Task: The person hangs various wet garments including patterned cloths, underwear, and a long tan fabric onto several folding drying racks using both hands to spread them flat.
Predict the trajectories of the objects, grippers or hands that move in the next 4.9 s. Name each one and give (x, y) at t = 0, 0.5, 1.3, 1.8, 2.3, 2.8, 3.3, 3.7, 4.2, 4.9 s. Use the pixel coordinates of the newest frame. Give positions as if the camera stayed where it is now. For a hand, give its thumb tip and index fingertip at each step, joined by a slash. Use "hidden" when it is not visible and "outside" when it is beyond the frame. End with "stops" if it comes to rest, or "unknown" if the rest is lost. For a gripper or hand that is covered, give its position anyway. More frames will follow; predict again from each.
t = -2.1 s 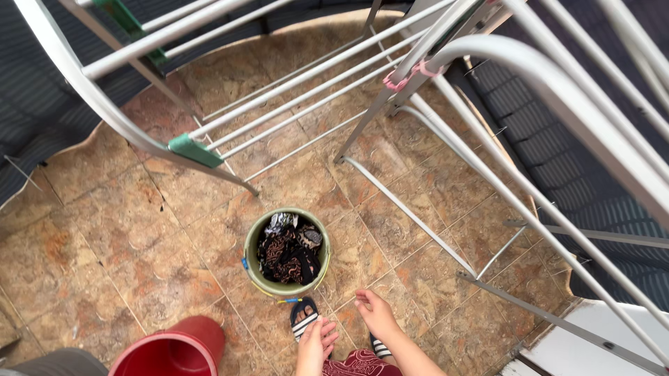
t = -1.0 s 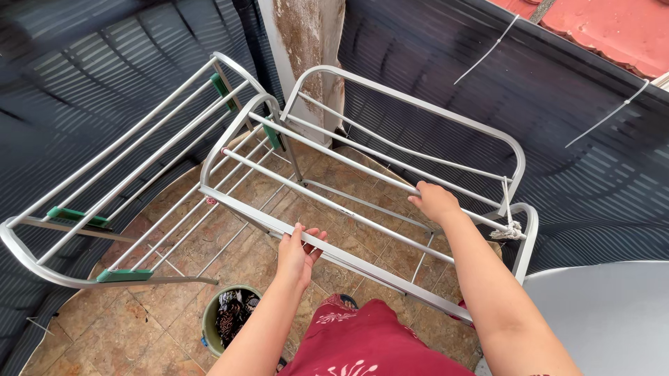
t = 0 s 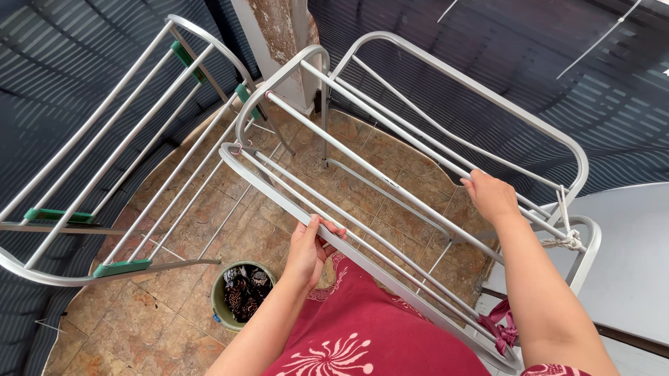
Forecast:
silver drying rack with pink ties: (408, 183) (425, 192) (435, 197) (422, 175) (385, 127) stops
white panelled door: (475, 318) (475, 318) (475, 318) outside outside outside outside outside outside hidden
left hand: (312, 216)/(322, 223) (339, 252)/(346, 256) (333, 294)/(336, 293) (337, 305)/(334, 302) outside outside outside outside outside (239, 324)/(239, 328)
right hand: (463, 180)/(477, 185) (477, 195)/(491, 200) (489, 205)/(502, 207) (287, 309)/(280, 295) (229, 368)/(222, 360) outside outside outside (227, 340)/(211, 339) (262, 304)/(254, 296)

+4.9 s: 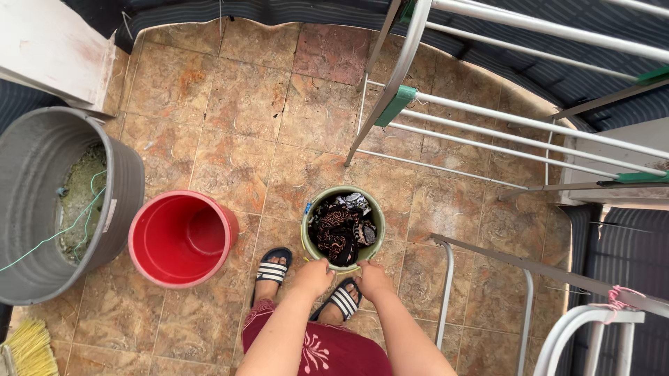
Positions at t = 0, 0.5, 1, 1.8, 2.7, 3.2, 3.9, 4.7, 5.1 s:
black garment with orange batik pattern: (336, 229) (336, 229) (332, 226) (408, 244) outside outside outside outside outside
left hand: (333, 272)/(325, 268) (322, 264)/(319, 262) (310, 258)/(307, 260) (408, 219)/(393, 221) (502, 112)/(493, 150) outside/(600, 183) (595, 222)/(603, 240) outside (505, 353)/(520, 287)
right hand: (357, 279)/(359, 262) (329, 267)/(338, 237) (340, 257)/(344, 243) (420, 258)/(427, 241) unknown

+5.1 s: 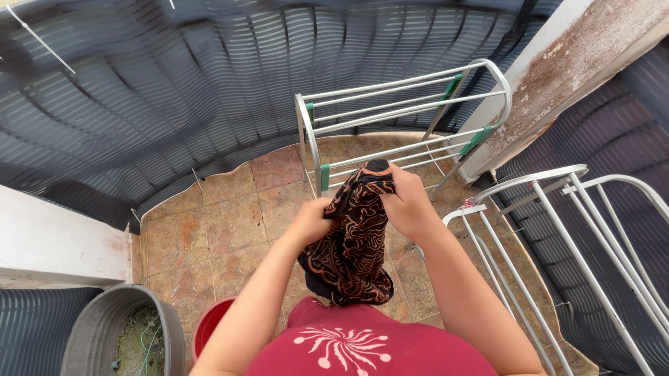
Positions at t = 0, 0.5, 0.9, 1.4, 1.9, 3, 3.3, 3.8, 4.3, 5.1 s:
black garment with orange batik pattern: (350, 238) (367, 224) (356, 234) (381, 215) (405, 211) (359, 236) (365, 221) (367, 226) (351, 238) (374, 231)
left hand: (347, 223)/(344, 201) (311, 210)/(301, 200) (385, 205)/(371, 195) (337, 220)/(335, 220) (314, 202)/(325, 203) (301, 218)/(299, 215) (347, 184)/(353, 184) (353, 252)/(349, 229) (312, 180)/(320, 180) (304, 152)/(312, 163)
right hand: (377, 189)/(367, 176) (440, 200)/(427, 187) (366, 228)/(366, 201) (434, 163)/(427, 155) (505, 159)/(503, 173) (415, 213)/(423, 211) (394, 214)/(402, 200) (357, 210)/(350, 195) (378, 221)/(365, 229) (419, 192)/(418, 185)

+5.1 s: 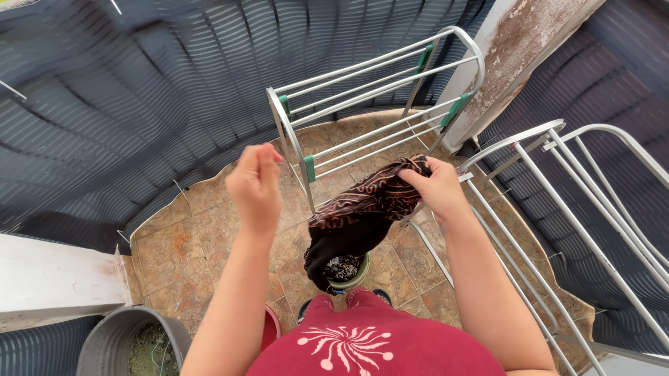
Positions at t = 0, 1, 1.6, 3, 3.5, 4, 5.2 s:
black garment with orange batik pattern: (358, 219) (332, 190) (348, 192) (330, 178) (370, 195) (364, 226) (334, 246)
left hand: (272, 150)/(283, 159) (262, 116)/(268, 125) (242, 145)/(224, 141) (411, 198)/(362, 178) (304, 170)/(303, 171) (321, 174)/(311, 172) (325, 256)/(309, 248)
right hand: (397, 175)/(395, 168) (384, 183)/(390, 169) (458, 123)/(454, 136) (355, 214)/(357, 200) (451, 166)/(464, 171) (458, 220)/(441, 214) (369, 228)/(379, 230)

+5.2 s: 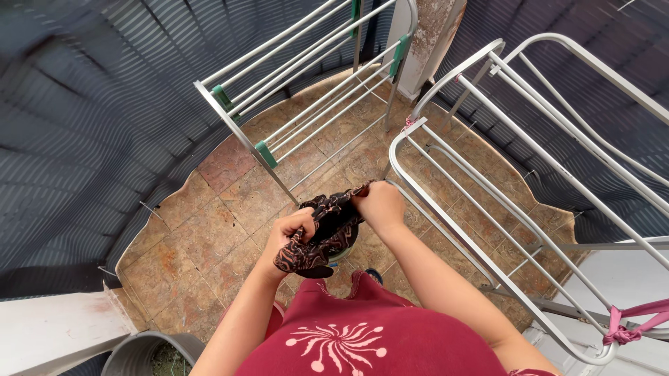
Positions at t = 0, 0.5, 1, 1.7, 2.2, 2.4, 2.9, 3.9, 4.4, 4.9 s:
black garment with orange batik pattern: (326, 228) (308, 211) (361, 208) (357, 212) (363, 213) (367, 212) (369, 216) (351, 217) (435, 218) (389, 242)
left hand: (321, 240)/(302, 239) (219, 172)/(261, 170) (337, 210)/(326, 180) (315, 186)/(358, 190) (347, 198)/(344, 209) (342, 192)/(349, 198) (358, 215)/(364, 225) (365, 218)/(364, 207) (316, 181)/(298, 177) (331, 173)/(332, 169)
right hand: (354, 198)/(364, 196) (373, 184)/(367, 188) (398, 171)/(392, 176) (396, 180)/(400, 185) (417, 171)/(410, 179) (432, 172)/(429, 170) (451, 189)/(454, 180) (384, 212)/(380, 205) (621, 214)/(613, 218) (483, 296)/(489, 286)

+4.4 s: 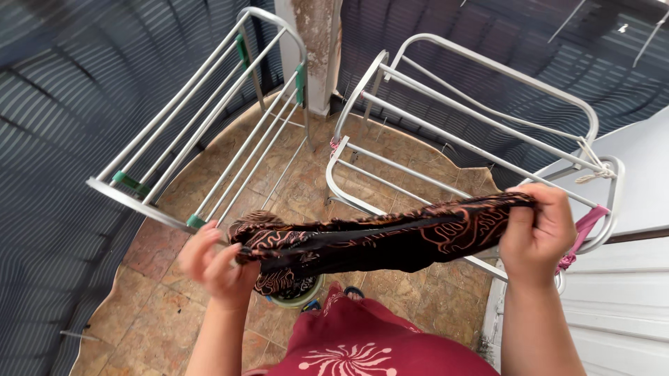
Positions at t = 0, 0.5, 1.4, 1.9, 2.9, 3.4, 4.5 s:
black garment with orange batik pattern: (371, 240) (352, 265) (447, 124) (636, 71) (592, 105) (520, 134) (497, 166)
left hand: (252, 238)/(232, 243) (277, 217)/(277, 212) (454, 156)/(448, 149) (516, 106)/(508, 104) (520, 30)/(519, 26) (478, 99)/(504, 74) (432, 120)/(424, 123)
right hand: (522, 187)/(518, 192) (453, 288)/(456, 275) (493, 127)/(486, 107) (614, 95)/(603, 84) outside (577, 150)/(594, 112) (580, 203)/(573, 208)

